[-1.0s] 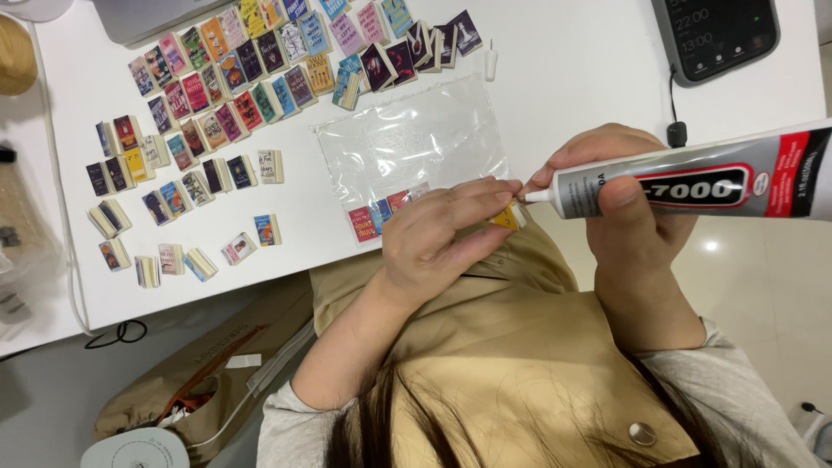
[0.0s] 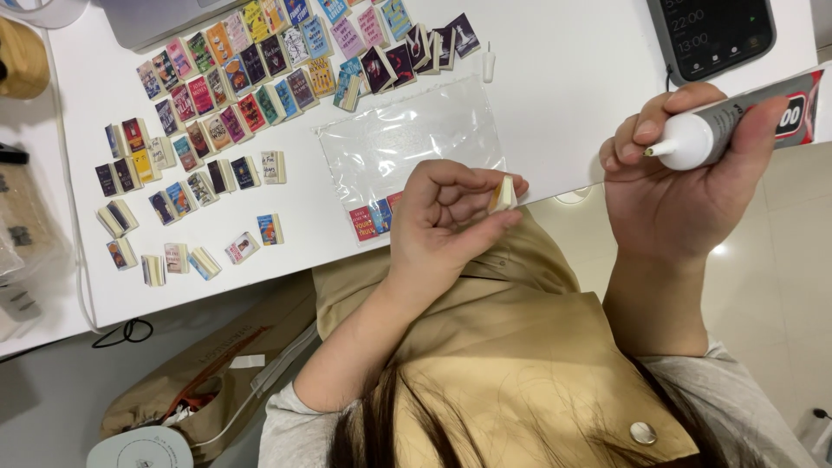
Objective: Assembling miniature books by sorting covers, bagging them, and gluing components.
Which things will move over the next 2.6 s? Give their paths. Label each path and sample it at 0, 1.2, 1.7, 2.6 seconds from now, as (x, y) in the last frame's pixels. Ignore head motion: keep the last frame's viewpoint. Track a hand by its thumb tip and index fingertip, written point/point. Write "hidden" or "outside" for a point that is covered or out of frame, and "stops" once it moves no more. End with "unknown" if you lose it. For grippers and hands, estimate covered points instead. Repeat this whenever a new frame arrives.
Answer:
B-7000 glue tube: (734, 125) (697, 181) (684, 196) (680, 192)
left hand: (514, 220)/(479, 186) (491, 209)/(497, 191) (489, 207)/(490, 191) (489, 209)/(489, 194)
right hand: (773, 114)/(670, 109) (672, 181)/(587, 155) (621, 196)/(558, 166) (618, 190)/(558, 162)

